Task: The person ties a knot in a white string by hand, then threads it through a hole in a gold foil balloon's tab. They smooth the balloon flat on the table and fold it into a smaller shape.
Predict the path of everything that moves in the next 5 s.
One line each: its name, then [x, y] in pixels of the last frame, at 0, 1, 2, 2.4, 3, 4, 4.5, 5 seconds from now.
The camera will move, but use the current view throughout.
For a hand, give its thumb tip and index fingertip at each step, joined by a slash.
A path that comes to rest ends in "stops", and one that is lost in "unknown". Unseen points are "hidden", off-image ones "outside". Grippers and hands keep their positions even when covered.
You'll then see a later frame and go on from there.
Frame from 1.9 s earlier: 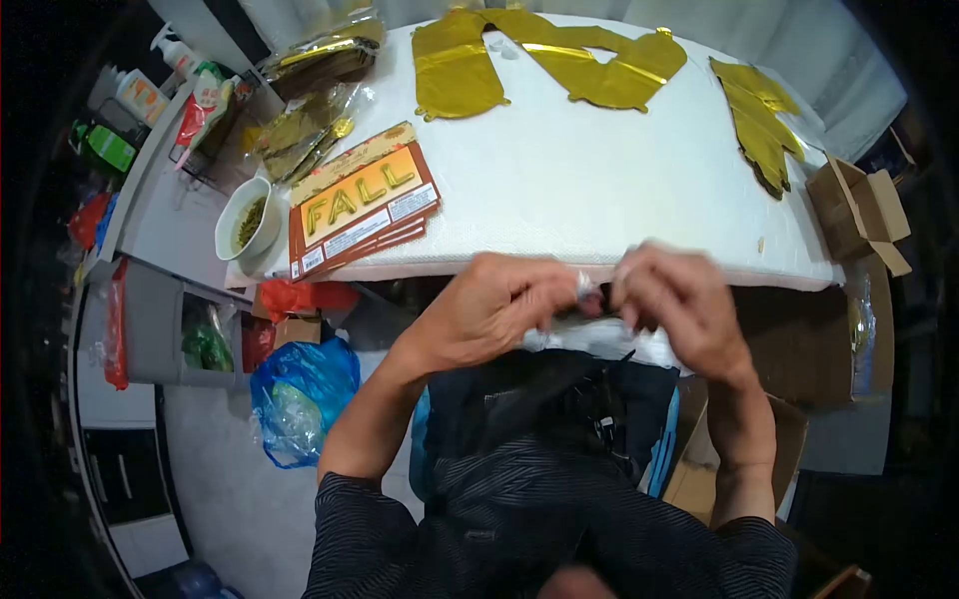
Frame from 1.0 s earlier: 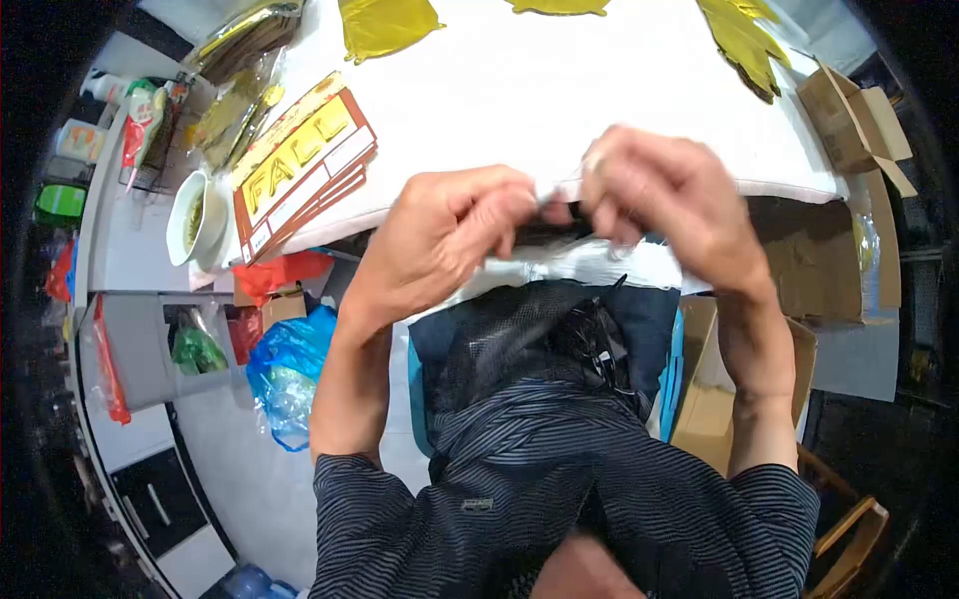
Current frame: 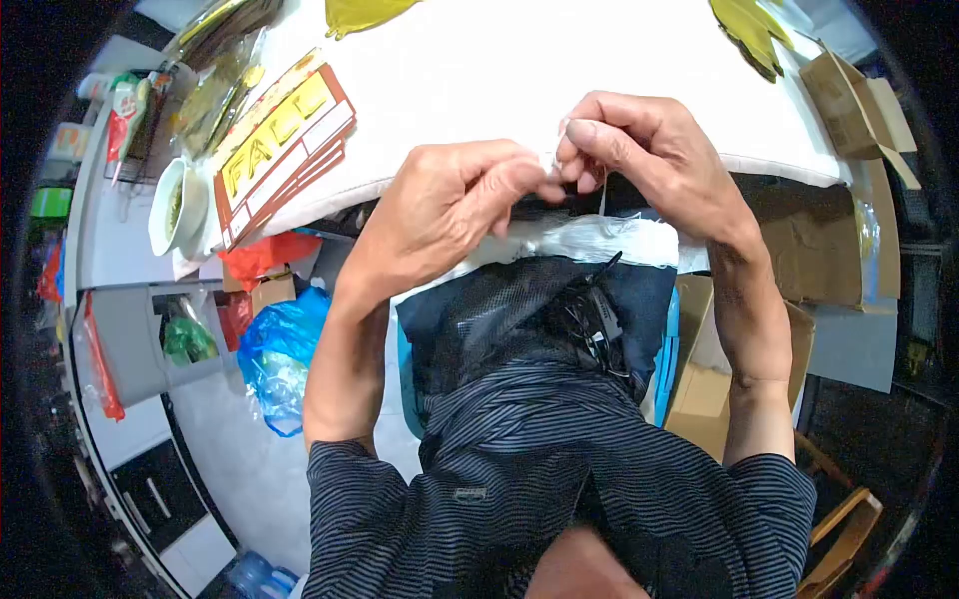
white string: [551, 159] [508, 171] [460, 113] outside outside hidden hidden hidden
left hand: [533, 158]/[545, 175] [500, 152]/[525, 170] [450, 112]/[456, 112] [411, 64]/[387, 28] [436, 72]/[440, 40] [497, 203]/[492, 191] [502, 201]/[497, 185] [516, 208]/[514, 194]
right hand: [574, 129]/[567, 160] [576, 231]/[574, 228] [457, 103]/[469, 96] outside outside [584, 190]/[573, 169] [522, 199]/[524, 171] [554, 144]/[559, 130]

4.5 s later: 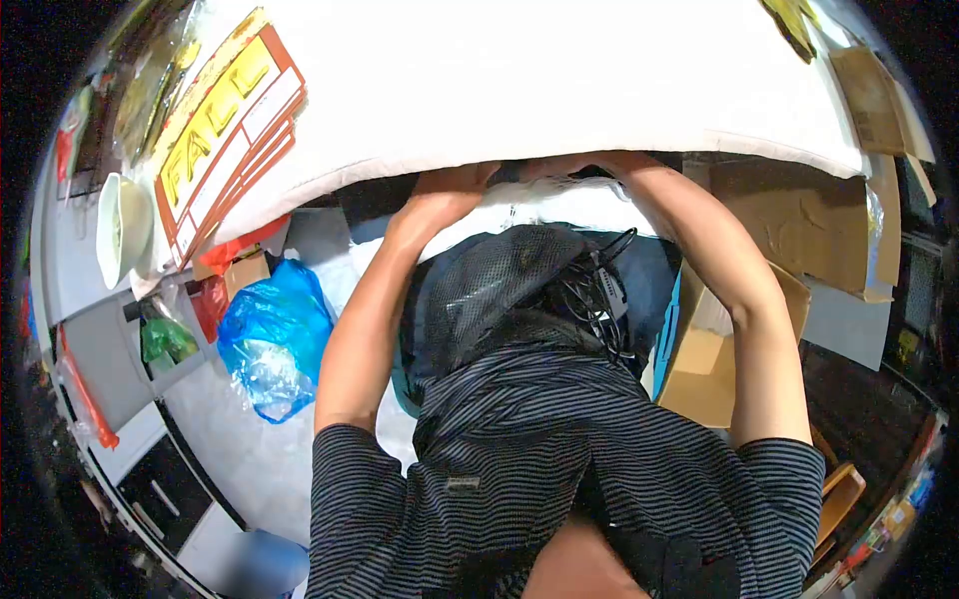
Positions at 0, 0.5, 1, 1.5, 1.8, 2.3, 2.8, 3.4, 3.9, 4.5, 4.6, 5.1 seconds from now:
white string: hidden hidden [525, 191] [527, 178] [534, 183] [591, 243] [500, 240] [510, 204] [443, 137] [495, 93] [573, 259] [477, 89]
left hand: [494, 167]/[487, 147] [511, 175]/[508, 157] [520, 199]/[505, 199] [534, 214]/[516, 196] [530, 185]/[530, 192] [561, 252]/[566, 257] [473, 242]/[470, 256] [454, 259]/[528, 238] [408, 178]/[463, 125] [458, 162]/[524, 84] [531, 297]/[593, 235] [453, 149]/[498, 93]
right hand: [516, 162]/[517, 129] [558, 102]/[560, 83] [523, 162]/[513, 134] [548, 162]/[541, 142] [533, 168]/[524, 149] [571, 269]/[532, 183] [535, 241]/[517, 238] [543, 158]/[533, 176] [528, 241]/[548, 267] [537, 246]/[560, 276] [667, 51]/[634, 117] [561, 267]/[578, 283]

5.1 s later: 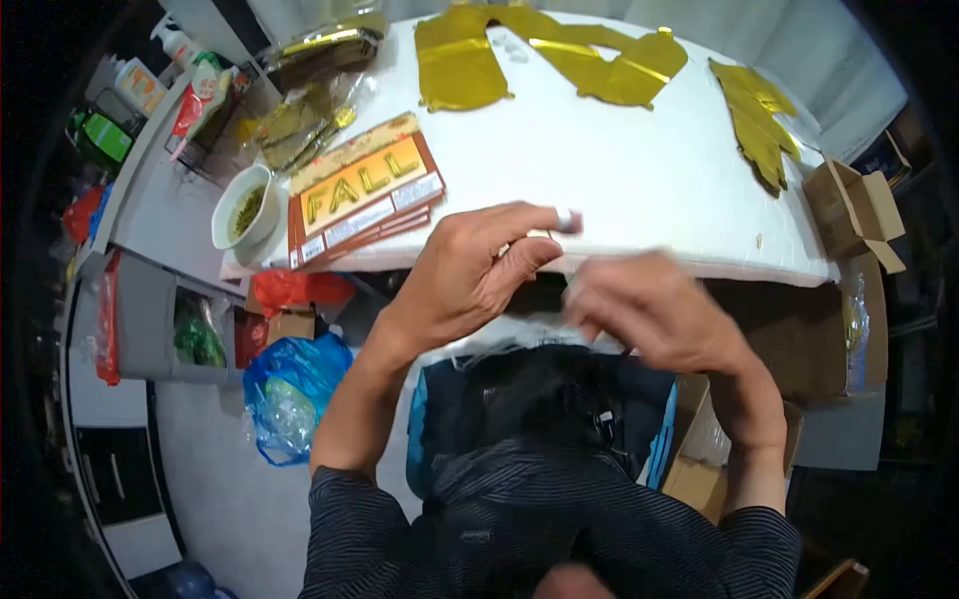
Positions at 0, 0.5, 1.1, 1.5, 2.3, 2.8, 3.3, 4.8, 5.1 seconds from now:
white string: [565, 220] [580, 209] [582, 234] [575, 223] [573, 261] [548, 224] [532, 52] hidden hidden
left hand: [551, 242]/[570, 225] [558, 237]/[585, 229] [557, 235]/[584, 244] [572, 240]/[587, 223] [565, 260]/[575, 284] [537, 220]/[524, 230] [525, 167]/[518, 147] [514, 293]/[512, 284] [523, 300]/[521, 292]
right hand: [588, 292]/[594, 311] [571, 284]/[576, 303] [579, 273]/[580, 294] [579, 282]/[572, 301] [583, 278]/[573, 246] [545, 234]/[547, 225] [534, 40]/[537, 51] [597, 309]/[597, 300] [561, 310]/[551, 298]

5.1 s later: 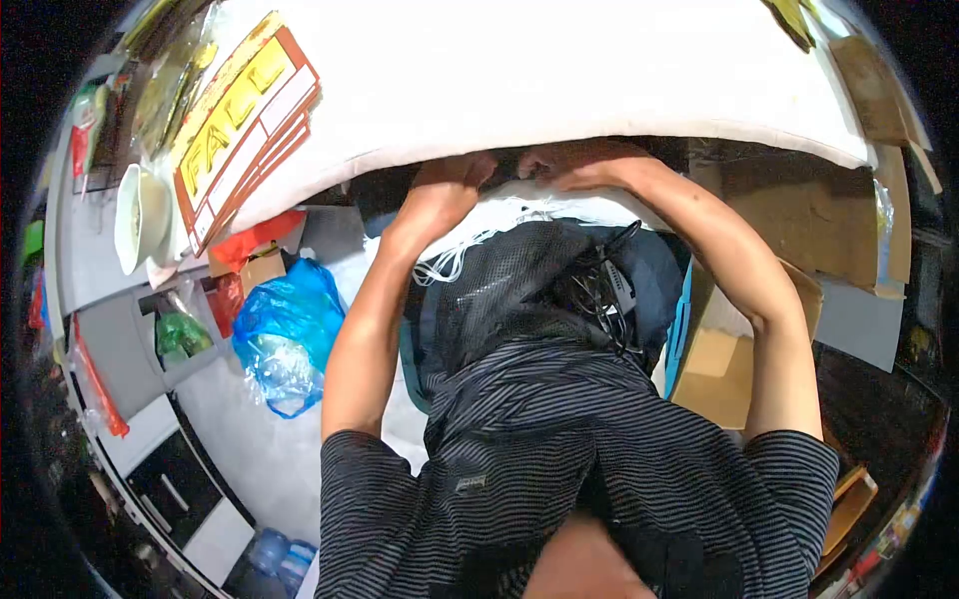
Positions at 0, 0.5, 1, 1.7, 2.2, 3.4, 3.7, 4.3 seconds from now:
white string: hidden hidden hidden [528, 175] [572, 203] [497, 16] [534, 48] [598, 99]
left hand: [485, 180]/[481, 168] [485, 181]/[492, 171] [469, 183]/[486, 161] [524, 179]/[524, 191] [541, 212]/[542, 223] [409, 25]/outside [462, 103]/[589, 86] [525, 143]/[596, 121]
right hand: [541, 180]/[525, 166] [551, 151]/[544, 143] [517, 201]/[528, 191] [534, 160]/[522, 160] [606, 169]/[511, 286] [550, 227]/[561, 237] [565, 183]/[569, 212] [610, 143]/[600, 180]

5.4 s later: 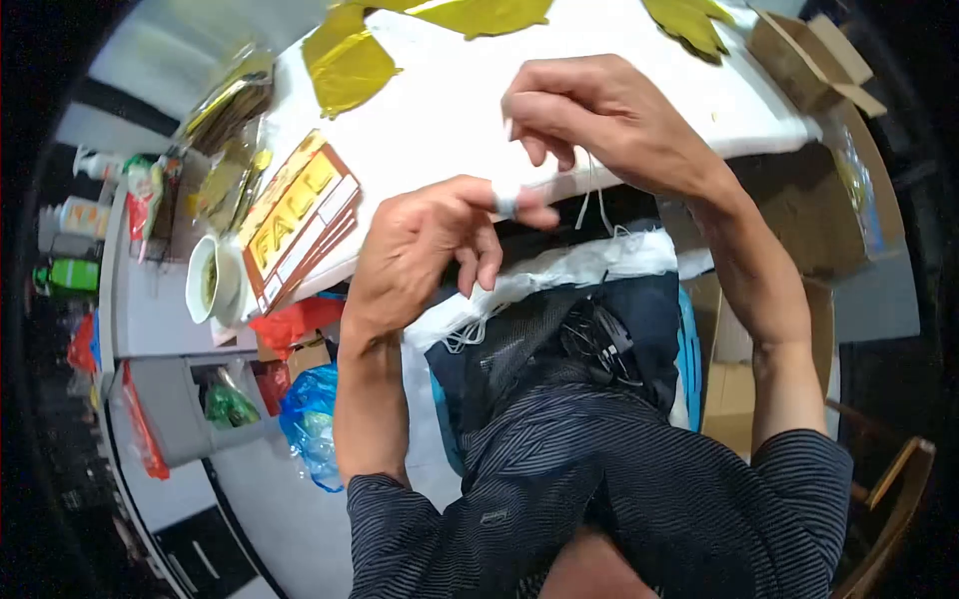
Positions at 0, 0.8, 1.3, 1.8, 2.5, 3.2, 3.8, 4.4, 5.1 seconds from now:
white string: [506, 201] [511, 180] [526, 184] [480, 168] [547, 190] [439, 108] [392, 34] outside [363, 20]
left hand: [457, 184]/[522, 197] [495, 178]/[524, 179] [523, 185]/[535, 189] [486, 186]/[522, 167] [540, 203]/[556, 195] [442, 114]/[451, 134] [380, 36]/[393, 39] [378, 68]/[391, 49] [369, 78]/[361, 77]
right hand: [516, 105]/[520, 134] [541, 189]/[539, 215] [578, 140]/[548, 115] [585, 152]/[576, 146] [562, 152]/[555, 152] [455, 131]/[448, 105] [400, 28]/[414, 28] outside outside

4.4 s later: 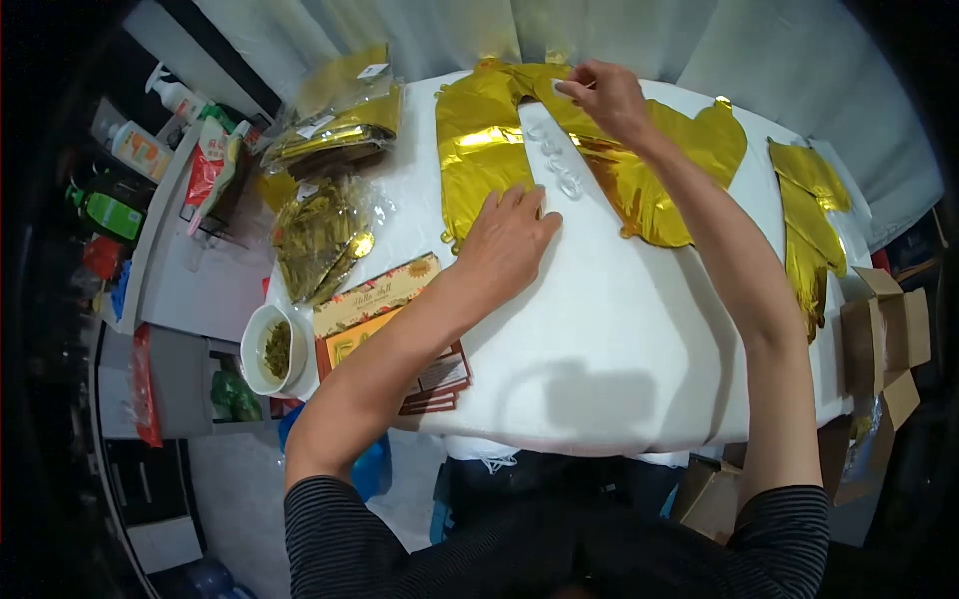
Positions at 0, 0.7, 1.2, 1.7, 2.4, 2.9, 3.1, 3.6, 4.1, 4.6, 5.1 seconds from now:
white string: [559, 87] [523, 115] [523, 115] [523, 115] [523, 115] [523, 115] [523, 115] hidden hidden hidden hidden
gold foil letter A balloon: [637, 172] [637, 172] [646, 172] [660, 175] [705, 108] [878, 110] [810, 123] [707, 289] [676, 327] [670, 322] [661, 326]
left hand: [529, 231]/[551, 215] [514, 234]/[505, 224] [619, 260]/[609, 244] [638, 227]/[642, 196] [668, 206]/[661, 151] [696, 206]/[671, 158] [731, 165]/[729, 189] [665, 229]/[654, 213] [580, 281]/[553, 218] [565, 257]/[537, 203] [524, 398]/[516, 375]
right hand: [558, 84]/[572, 84] [585, 100]/[587, 81] [681, 238]/[678, 221] [686, 213]/[691, 220] [767, 67]/[761, 70] unknown

